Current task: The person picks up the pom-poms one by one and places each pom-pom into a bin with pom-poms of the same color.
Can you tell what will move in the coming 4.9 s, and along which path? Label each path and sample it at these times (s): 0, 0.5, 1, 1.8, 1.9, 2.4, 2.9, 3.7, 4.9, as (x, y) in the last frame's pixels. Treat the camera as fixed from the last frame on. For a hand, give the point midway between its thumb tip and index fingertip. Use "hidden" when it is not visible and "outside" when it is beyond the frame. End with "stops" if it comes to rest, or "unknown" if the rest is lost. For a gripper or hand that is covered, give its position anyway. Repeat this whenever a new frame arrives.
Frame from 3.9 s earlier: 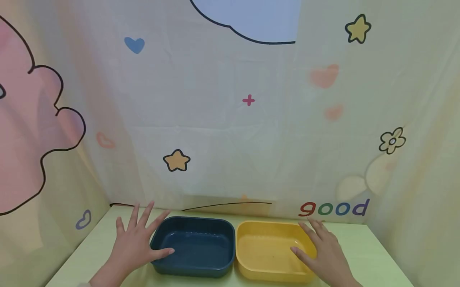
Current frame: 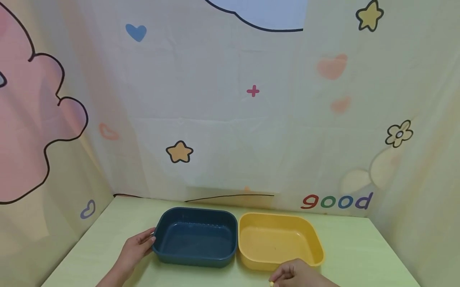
small yellow pom-pom: (272, 284) (276, 263) (281, 234) (283, 201) (282, 203) (279, 209) (277, 219) (273, 231) (268, 238)
right hand: (271, 275) (275, 256) (279, 229) (282, 200) (281, 201) (277, 205) (277, 216) (273, 225) (272, 233)

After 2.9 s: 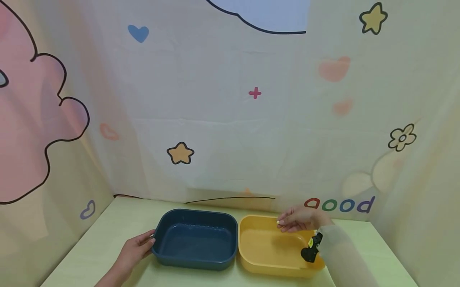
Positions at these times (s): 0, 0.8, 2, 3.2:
small yellow pom-pom: (278, 222) (274, 234) (269, 240) (269, 240)
right hand: (278, 219) (273, 228) (272, 236) (275, 225)

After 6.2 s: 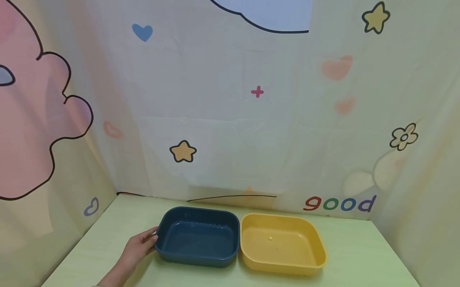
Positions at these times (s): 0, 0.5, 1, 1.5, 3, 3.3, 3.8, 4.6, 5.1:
small yellow pom-pom: hidden hidden hidden (281, 269) (294, 210) (288, 214) (283, 226) (282, 239) (281, 242)

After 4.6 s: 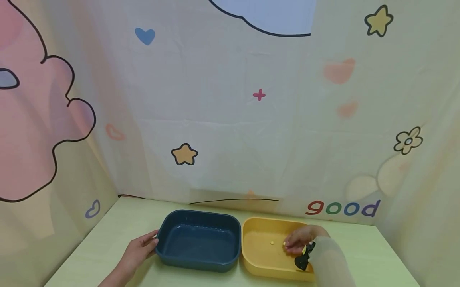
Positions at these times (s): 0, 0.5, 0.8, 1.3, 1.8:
right hand: (283, 239) (283, 243) (282, 242) (283, 239) (286, 222)

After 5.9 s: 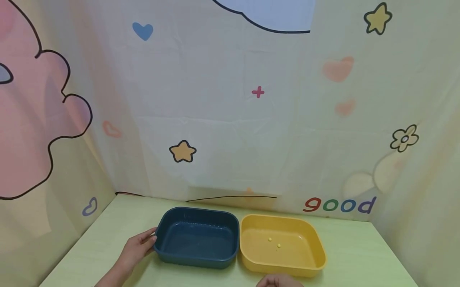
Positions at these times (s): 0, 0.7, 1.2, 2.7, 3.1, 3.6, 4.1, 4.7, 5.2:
small yellow pom-pom: hidden (273, 238) (274, 218) (259, 223) (255, 227) (254, 236) (247, 244) stops

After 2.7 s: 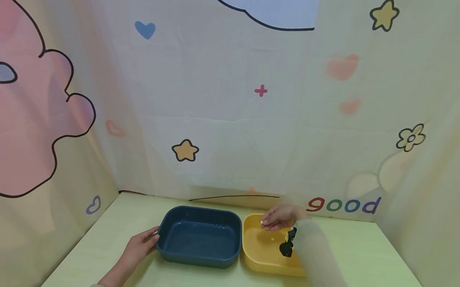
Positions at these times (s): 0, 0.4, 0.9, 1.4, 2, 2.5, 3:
small yellow pom-pom: (262, 222) (257, 227) (257, 236) (249, 243) stops
right hand: (262, 218) (258, 223) (257, 231) (256, 237) (257, 232) (264, 223) (267, 231)

